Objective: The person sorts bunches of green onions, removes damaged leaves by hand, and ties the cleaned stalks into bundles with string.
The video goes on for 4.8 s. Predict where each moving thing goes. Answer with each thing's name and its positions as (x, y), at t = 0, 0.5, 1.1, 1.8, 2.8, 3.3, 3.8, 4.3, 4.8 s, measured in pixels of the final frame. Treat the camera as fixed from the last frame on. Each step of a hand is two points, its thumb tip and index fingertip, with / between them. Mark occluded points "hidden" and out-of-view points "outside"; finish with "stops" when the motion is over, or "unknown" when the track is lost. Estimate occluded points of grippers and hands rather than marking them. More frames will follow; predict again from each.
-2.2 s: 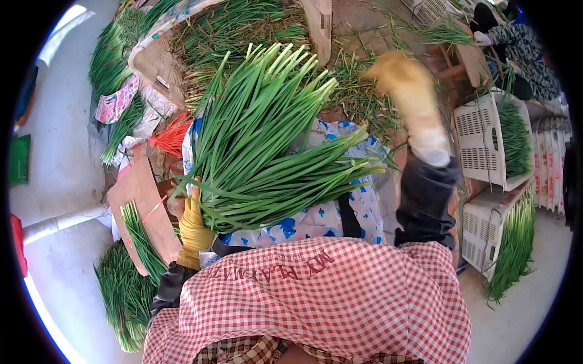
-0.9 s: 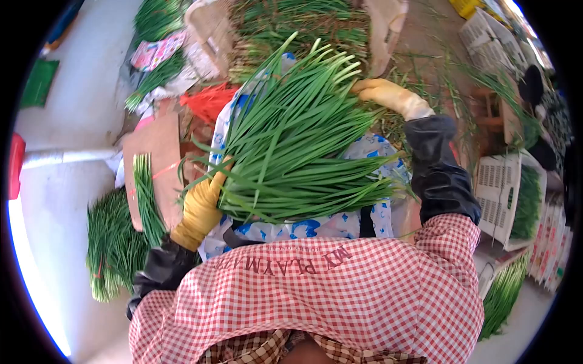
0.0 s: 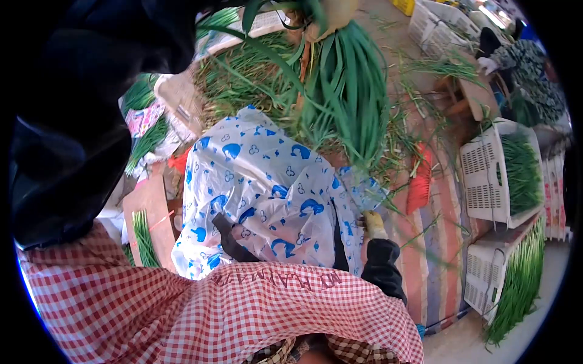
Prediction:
large bunch of green onions: (344, 82) (283, 123) (238, 187) (249, 184) (256, 180) (244, 185) (242, 179) (248, 180) (243, 178)
left hand: (279, 30)/(303, 27) (173, 186)/(175, 187) (196, 256)/(206, 251) (193, 254)/(204, 250) (210, 253)/(220, 244) (209, 264)/(220, 247) (203, 244)/(210, 239) (207, 249)/(215, 246) (205, 246)/(209, 245)
right hand: (363, 210)/(359, 214) (358, 131)/(342, 123) (387, 138)/(394, 131) (330, 108)/(337, 110) (346, 117)/(359, 121) (300, 139)/(304, 136) (276, 173)/(283, 173) (356, 107)/(351, 110) (333, 84)/(330, 86)

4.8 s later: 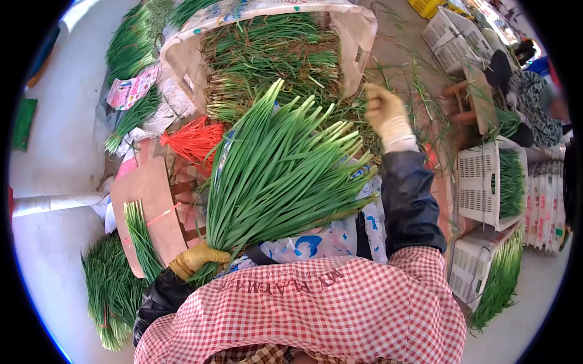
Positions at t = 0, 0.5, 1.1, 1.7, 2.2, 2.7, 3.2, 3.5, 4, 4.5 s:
large bunch of green onions: (278, 173) (279, 169) (289, 160) (289, 164) (289, 162) (287, 161) (293, 166) (287, 168) (293, 167) (295, 167)
withered yellow leaf: hidden (311, 213) (303, 202) (298, 204) (363, 176) hidden hidden hidden hidden hidden
left hand: (233, 257)/(235, 253) (224, 250)/(229, 243) (240, 240)/(241, 244) (237, 241)/(244, 242) (237, 244)/(250, 235) (231, 241)/(243, 238) (233, 238)/(245, 237) (235, 254)/(241, 245) (232, 245)/(246, 240) (233, 240)/(249, 230)
right hand: (386, 82)/(381, 83) (377, 154)/(367, 171) (385, 176)/(383, 181) (448, 157)/(432, 163) (435, 147)/(431, 152) (354, 156)/(354, 157) (449, 167)/(439, 175) (348, 178)/(352, 178) (440, 163)/(432, 155) (420, 133)/(417, 137)

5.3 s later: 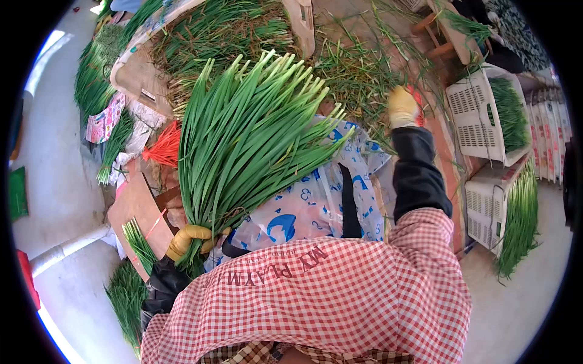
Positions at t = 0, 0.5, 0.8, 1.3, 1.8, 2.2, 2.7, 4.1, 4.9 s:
left hand: (206, 235)/(224, 223) (209, 235)/(226, 221) (207, 232)/(226, 217) (209, 226)/(222, 218) (205, 216)/(223, 214) (208, 230)/(220, 213) (209, 228)/(221, 207) (207, 229)/(220, 207) (201, 231)/(215, 216)
right hand: (388, 91)/(391, 94) (346, 105)/(350, 109) (366, 132)/(365, 140) (410, 116)/(414, 132) (286, 130)/(293, 140) (341, 124)/(337, 133) (321, 159)/(323, 156) (323, 117)/(319, 131) (423, 104)/(418, 100)

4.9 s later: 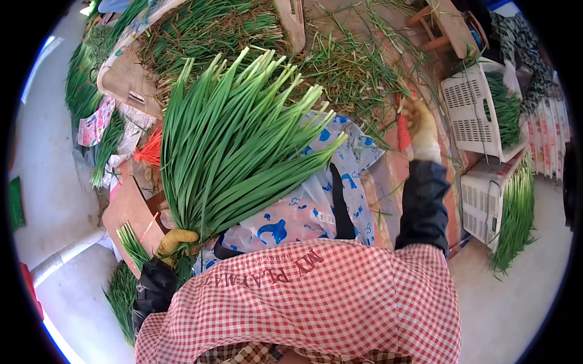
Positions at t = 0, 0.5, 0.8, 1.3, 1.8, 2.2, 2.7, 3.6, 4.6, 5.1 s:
large bunch of green onions: (235, 146) (229, 147) (232, 147) (232, 145) (234, 145) (232, 147) (219, 157) (225, 157) (229, 160) (232, 159)
left hand: (193, 236)/(206, 220) (194, 239)/(208, 221) (196, 238)/(208, 222) (195, 239)/(211, 217) (197, 237)/(213, 217) (192, 244)/(208, 223) (194, 261)/(201, 249) (197, 258)/(204, 245) (197, 258)/(203, 246) (200, 252)/(205, 241)
right hand: (418, 100)/(413, 96) (295, 108)/(302, 114) (373, 80)/(377, 82) (298, 96)/(298, 107) (387, 70)/(383, 70) (333, 145)/(327, 153) (333, 91)/(338, 81) (218, 74)/(212, 71) (266, 88)/(266, 88) (305, 51)/(305, 44)

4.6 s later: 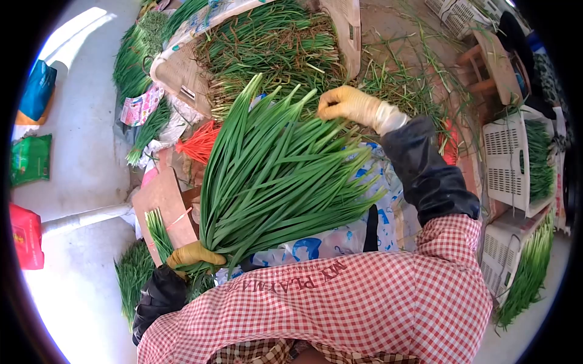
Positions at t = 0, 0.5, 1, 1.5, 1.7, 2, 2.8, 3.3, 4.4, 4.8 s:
large bunch of green onions: (273, 177) (276, 177) (278, 173) (274, 173) (265, 180) (253, 186) outside (286, 177) (281, 173) (277, 176)
left hand: (224, 261)/(232, 251) (228, 257)/(235, 247) (227, 248)/(236, 241) (226, 251)/(235, 251) (229, 252)/(239, 246) (224, 253)/(232, 246) outside (204, 230)/(218, 204) (214, 239)/(223, 215) (216, 238)/(222, 215)
right hand: (321, 118)/(321, 118) (361, 85)/(361, 77) (359, 143)/(358, 158) (351, 176)/(353, 174) (365, 142)/(363, 152) (259, 174)/(261, 168) (352, 151)/(329, 148) (399, 121)/(362, 99) (348, 173)/(362, 162) (349, 168)/(356, 168)

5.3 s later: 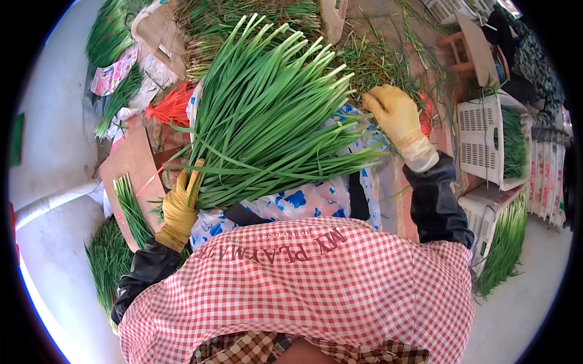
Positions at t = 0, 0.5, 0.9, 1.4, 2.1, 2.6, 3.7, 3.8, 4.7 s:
large bunch of green onions: (269, 123) (261, 120) (272, 119) (270, 117) (264, 115) (261, 114) (274, 99) (255, 91) (256, 124)
left hand: (190, 193)/(200, 163) (195, 194)/(199, 165) (190, 192)/(199, 162) (186, 193)/(198, 165) (195, 196)/(196, 165) (196, 213)/(208, 183) (231, 74)/(261, 78) (221, 65)/(251, 66) (215, 91)/(252, 91)
right hand: (360, 100)/(367, 100) (338, 130)/(351, 127) (406, 112)/(413, 115) (362, 119)/(359, 116) (367, 125)/(370, 125) outside outside outside/(269, 2) (330, 42)/(328, 45)

